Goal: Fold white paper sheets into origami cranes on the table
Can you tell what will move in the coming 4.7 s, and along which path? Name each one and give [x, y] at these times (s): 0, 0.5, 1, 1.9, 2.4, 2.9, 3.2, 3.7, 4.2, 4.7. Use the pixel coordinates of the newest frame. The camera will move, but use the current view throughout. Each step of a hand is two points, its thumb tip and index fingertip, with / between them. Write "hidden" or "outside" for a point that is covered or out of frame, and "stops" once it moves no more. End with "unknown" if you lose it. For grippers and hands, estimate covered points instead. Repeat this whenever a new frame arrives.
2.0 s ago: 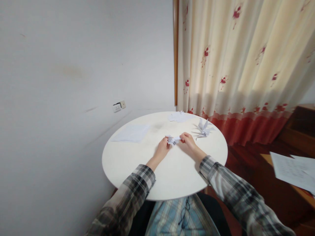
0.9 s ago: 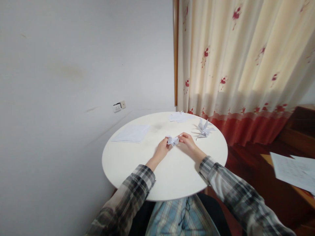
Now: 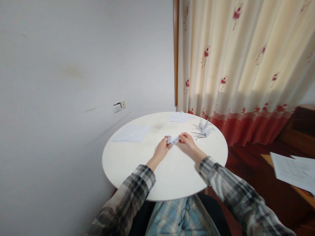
right hand: [179, 136]/[181, 137] [178, 136]/[181, 135] [174, 141]/[175, 140] [176, 140]/[177, 140] stops

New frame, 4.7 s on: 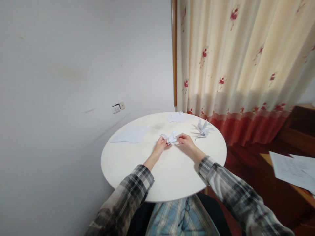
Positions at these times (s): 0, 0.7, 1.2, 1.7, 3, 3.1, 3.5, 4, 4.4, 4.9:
left hand: [169, 139]/[166, 141] [169, 139]/[167, 140] [169, 139]/[168, 139] [168, 139]/[166, 140] [165, 138]/[165, 136] [165, 138]/[165, 137] [166, 138]/[165, 140] [163, 137]/[162, 139] stops
right hand: [177, 140]/[177, 139] [178, 140]/[177, 139] [177, 140]/[176, 140] [177, 140]/[177, 139] [173, 147]/[173, 146] [173, 147]/[172, 144] [173, 144]/[172, 143] [174, 143]/[171, 143] [173, 144]/[171, 143] [173, 143]/[174, 144]

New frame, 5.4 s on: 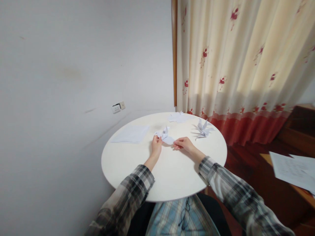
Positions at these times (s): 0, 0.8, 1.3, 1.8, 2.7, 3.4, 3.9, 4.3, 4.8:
white origami crane: [166, 138] [165, 138] [168, 139] [171, 138] [171, 137] [172, 139] [173, 139] [170, 137] [172, 139]
left hand: [162, 137]/[161, 138] [161, 137]/[160, 138] [164, 138]/[164, 139] [170, 140]/[169, 140] [171, 143]/[169, 140] [172, 144]/[170, 140] [172, 143]/[171, 142] [171, 142]/[168, 140] [173, 144]/[168, 142]
right hand: [173, 142]/[174, 145] [176, 136]/[175, 141] [172, 146]/[172, 148] [174, 141]/[173, 142] [175, 140]/[174, 139] [181, 138]/[178, 140] [181, 139]/[178, 140] [182, 135]/[180, 132] [177, 142]/[177, 140]

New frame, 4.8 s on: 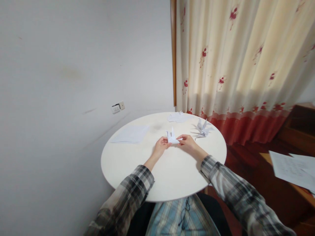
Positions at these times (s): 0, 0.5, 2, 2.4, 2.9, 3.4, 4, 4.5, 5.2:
right hand: [177, 141]/[177, 140] [179, 139]/[178, 139] [179, 137]/[178, 138] [179, 137]/[178, 138] [180, 137]/[178, 138] [180, 137]/[179, 138] [179, 137]/[177, 136] [180, 136]/[180, 132] [179, 136]/[178, 133]

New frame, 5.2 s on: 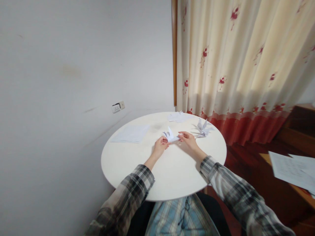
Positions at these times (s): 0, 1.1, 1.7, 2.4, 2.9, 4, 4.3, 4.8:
white origami crane: [172, 138] [172, 138] [172, 139] [173, 139] [173, 139] [176, 141] stops
left hand: [172, 143]/[168, 141] [174, 145]/[169, 142] [175, 145]/[169, 143] [174, 145]/[169, 143] [174, 145]/[169, 143] [175, 147]/[172, 144] [176, 147]/[173, 144] [174, 146]/[173, 139]

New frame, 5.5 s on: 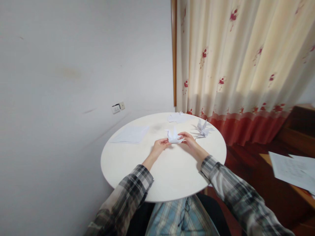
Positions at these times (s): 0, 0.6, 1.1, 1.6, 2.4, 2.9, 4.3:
white origami crane: [173, 138] [171, 136] [172, 137] [174, 140] [176, 144] stops
left hand: [173, 144]/[172, 140] [171, 142]/[171, 140] [172, 143]/[172, 140] [173, 145]/[173, 142] [174, 146]/[173, 145] stops

